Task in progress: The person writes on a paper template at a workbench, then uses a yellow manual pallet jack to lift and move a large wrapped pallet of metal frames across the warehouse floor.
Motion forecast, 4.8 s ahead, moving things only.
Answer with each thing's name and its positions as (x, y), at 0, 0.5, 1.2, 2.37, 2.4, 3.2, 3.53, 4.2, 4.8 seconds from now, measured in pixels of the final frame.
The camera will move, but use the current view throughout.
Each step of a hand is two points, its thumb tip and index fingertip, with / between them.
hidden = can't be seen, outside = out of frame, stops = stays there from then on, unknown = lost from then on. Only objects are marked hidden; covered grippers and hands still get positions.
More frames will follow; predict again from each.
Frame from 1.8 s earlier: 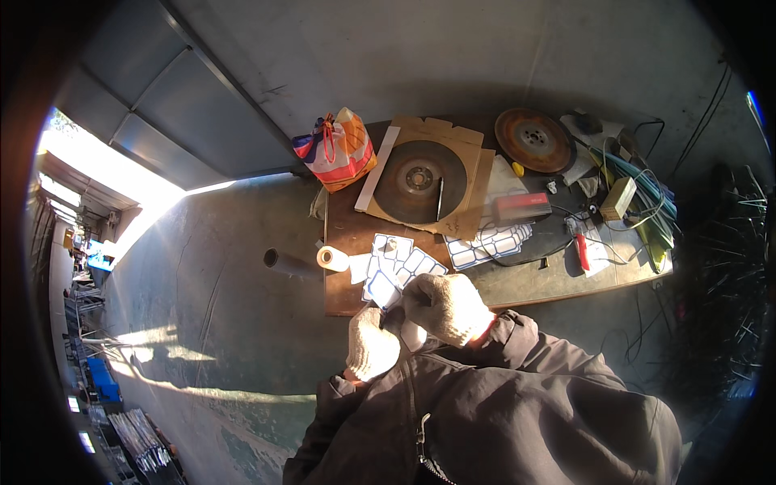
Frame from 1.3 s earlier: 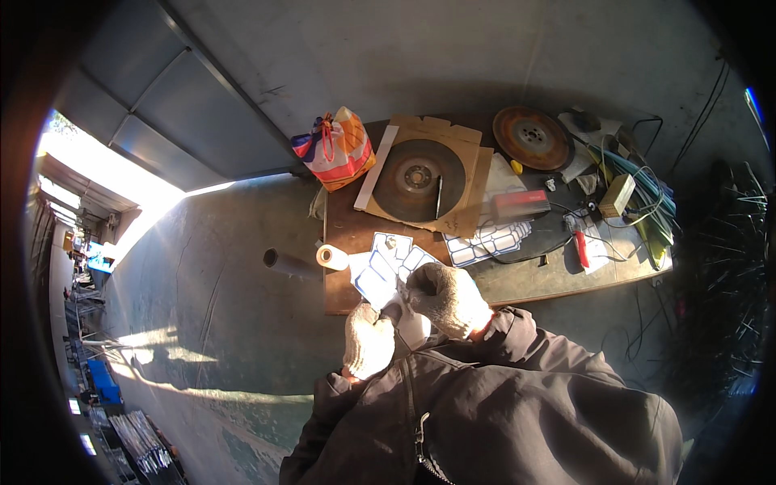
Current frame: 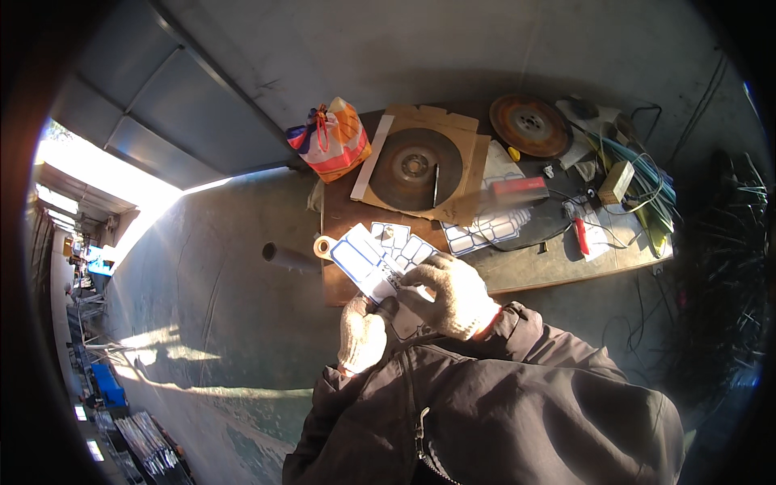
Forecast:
small white handwritten sticker label: (395, 280) (409, 293) (408, 284) hidden hidden (258, 465) (228, 484) outside outside
left hand: (391, 300)/(396, 290) (398, 303)/(402, 293) (395, 304)/(397, 296) (360, 347)/(340, 332) (352, 357)/(335, 343) (254, 466)/(256, 462) outside outside outside
right hand: (408, 294)/(407, 281) (410, 308)/(412, 297) (421, 295)/(421, 288) (370, 329)/(374, 331) (362, 336)/(366, 337) (252, 465)/(256, 463) (223, 484)/(228, 482) (230, 450)/(232, 445) outside

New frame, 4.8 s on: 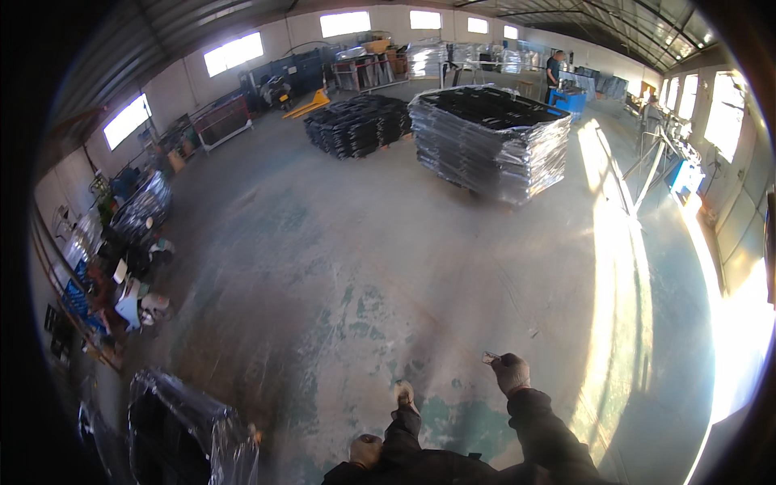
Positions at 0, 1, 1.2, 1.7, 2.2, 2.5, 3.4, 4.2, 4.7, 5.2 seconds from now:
small white handwritten sticker label: (491, 359) (475, 221) (454, 165) (449, 135) (451, 128) (452, 129) hidden hidden hidden hidden
left hand: (378, 438)/(377, 443) (387, 244)/(382, 248) (386, 224)/(385, 230) (386, 163)/(385, 167) (389, 156)/(388, 159) (398, 145)/(396, 147) (361, 158)/(361, 159) (322, 154)/(322, 157) (291, 148)/(291, 152) (273, 145)/(274, 148)
right hand: (493, 362)/(499, 364) (474, 217)/(478, 226) (454, 163)/(457, 170) (449, 134)/(451, 138) (451, 125)/(454, 130) (456, 128)/(458, 134) (426, 176)/(433, 181) (350, 123)/(352, 124) (343, 143)/(347, 145) (296, 122)/(298, 124)

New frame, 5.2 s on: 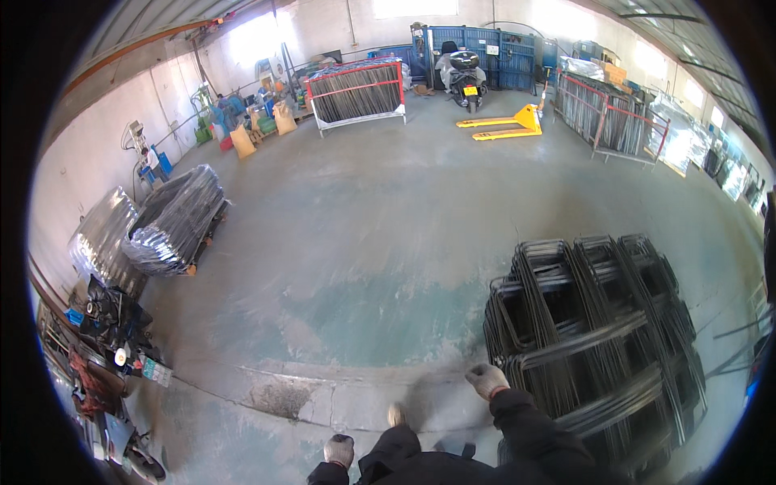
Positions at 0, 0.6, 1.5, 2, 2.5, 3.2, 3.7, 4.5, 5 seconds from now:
yellow manual pallet jack: (527, 120) (527, 120) (527, 120) (527, 120) (527, 120) (527, 120) (527, 120) (527, 120) (546, 72)
left hand: (352, 439)/(352, 443) (377, 276)/(373, 281) (443, 182)/(439, 186) (466, 150)/(462, 153) (499, 131)/(497, 136) (516, 122)/(513, 125) (531, 115)/(530, 118) (543, 75)/(542, 74) (540, 71)/(540, 69)
right hand: (469, 377)/(474, 374) (511, 360)/(518, 368) (511, 190)/(513, 195) (525, 195)/(525, 199) (537, 122)/(539, 125) (563, 141)/(563, 143) (555, 101)/(556, 103) (559, 79)/(559, 79) (551, 70)/(549, 67)

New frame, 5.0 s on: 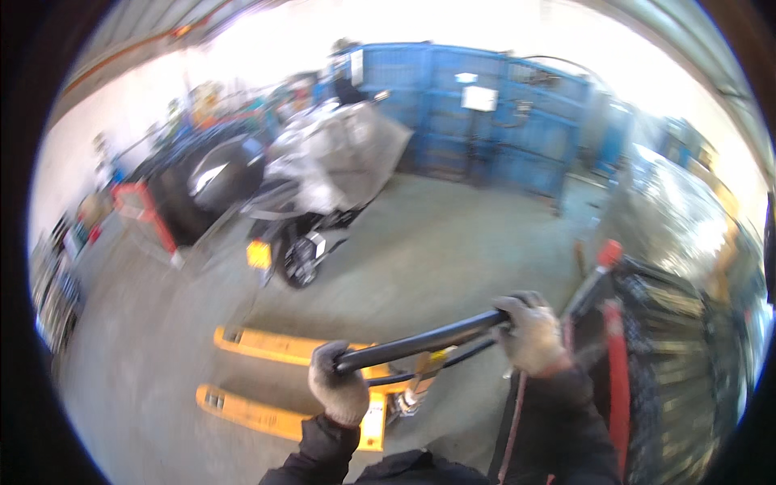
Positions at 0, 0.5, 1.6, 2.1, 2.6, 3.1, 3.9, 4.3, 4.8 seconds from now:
yellow manual pallet jack: (373, 398) (409, 322) (337, 232) (290, 235) (215, 252) (168, 241) (107, 271) (87, 268) (73, 278)
left hand: (346, 356)/(342, 351) (313, 328)/(312, 325) (359, 256)/(351, 249) (267, 278)/(262, 274) (181, 271)/(177, 264) (141, 263)/(139, 262) (101, 264)/(98, 262) (78, 289)/(76, 287) (66, 286)/(65, 284)
right hand: (502, 333)/(499, 304) (482, 314)/(479, 297) (366, 185)/(363, 179) (295, 189)/(294, 186) (229, 199)/(228, 195) (179, 201)/(175, 197) (116, 219)/(114, 218) (94, 239)/(91, 237) (77, 245)/(76, 244)

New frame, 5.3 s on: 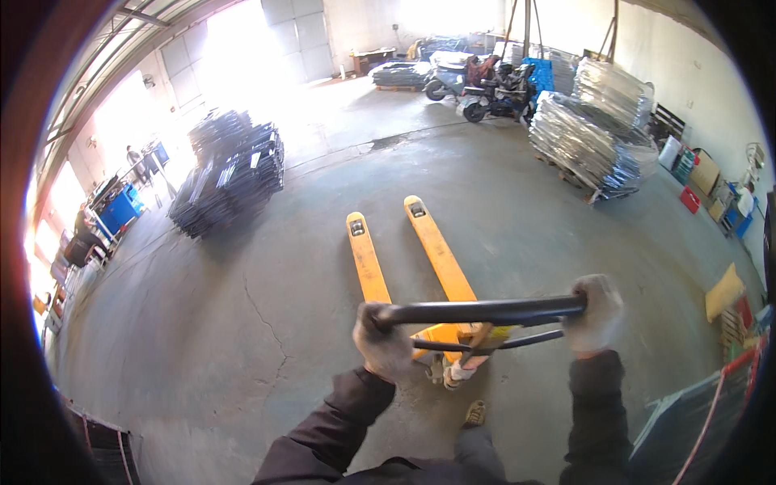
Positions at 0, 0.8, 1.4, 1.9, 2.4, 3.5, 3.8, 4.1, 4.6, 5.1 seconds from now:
yellow manual pallet jack: (439, 341) (433, 152) (407, 105) (379, 82) (358, 75) (338, 67) (337, 65) stops
left hand: (397, 310)/(386, 313) (383, 160)/(382, 159) (358, 120)/(355, 117) (345, 86)/(347, 84) (327, 79)/(328, 78) (320, 68)/(320, 68) (321, 66)/(322, 65) (324, 63)/(324, 63) (327, 60)/(327, 60) (331, 58)/(331, 57)
right hand: (578, 299)/(579, 296) (475, 120)/(474, 115) (421, 88)/(421, 83) (390, 77)/(390, 73) (364, 69)/(364, 66) (347, 60)/(347, 59) (347, 59)/(346, 58) (348, 57)/(347, 56) stops

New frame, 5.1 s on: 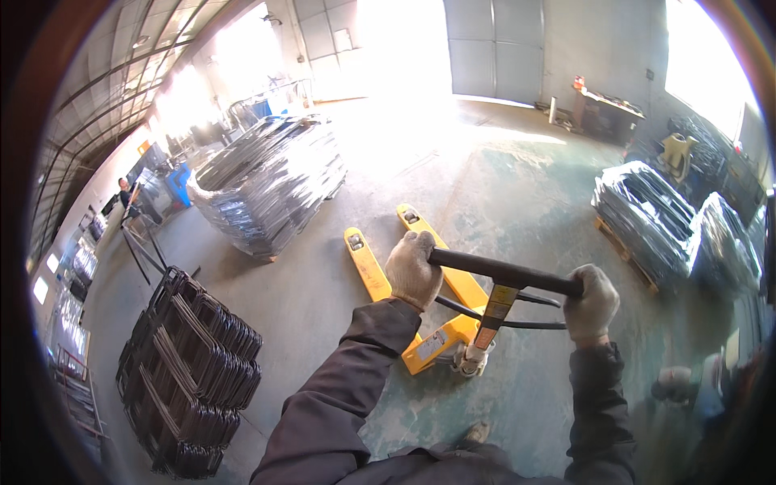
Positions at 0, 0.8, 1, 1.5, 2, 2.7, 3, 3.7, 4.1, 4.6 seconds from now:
yellow manual pallet jack: (453, 338) (506, 182) (508, 163) (529, 147) (540, 166) (617, 159) (639, 164) (669, 198) (676, 203) (669, 193)
left hand: (429, 248)/(429, 249) (490, 138)/(491, 136) (506, 142)/(509, 137) (561, 184)/(560, 178) (592, 224)/(588, 222) (647, 198)/(646, 190) (649, 192)/(649, 183) (678, 234)/(682, 223) (666, 219)/(670, 212) (644, 181)/(646, 178)
right hand: (578, 282)/(576, 281) (568, 144)/(568, 142) (562, 131)/(563, 129) (577, 158)/(577, 157) (599, 198)/(599, 195) (641, 169)/(639, 163) (646, 163)/(646, 158) (699, 210)/(699, 205) (706, 223)/(700, 217) (686, 200)/(687, 193)

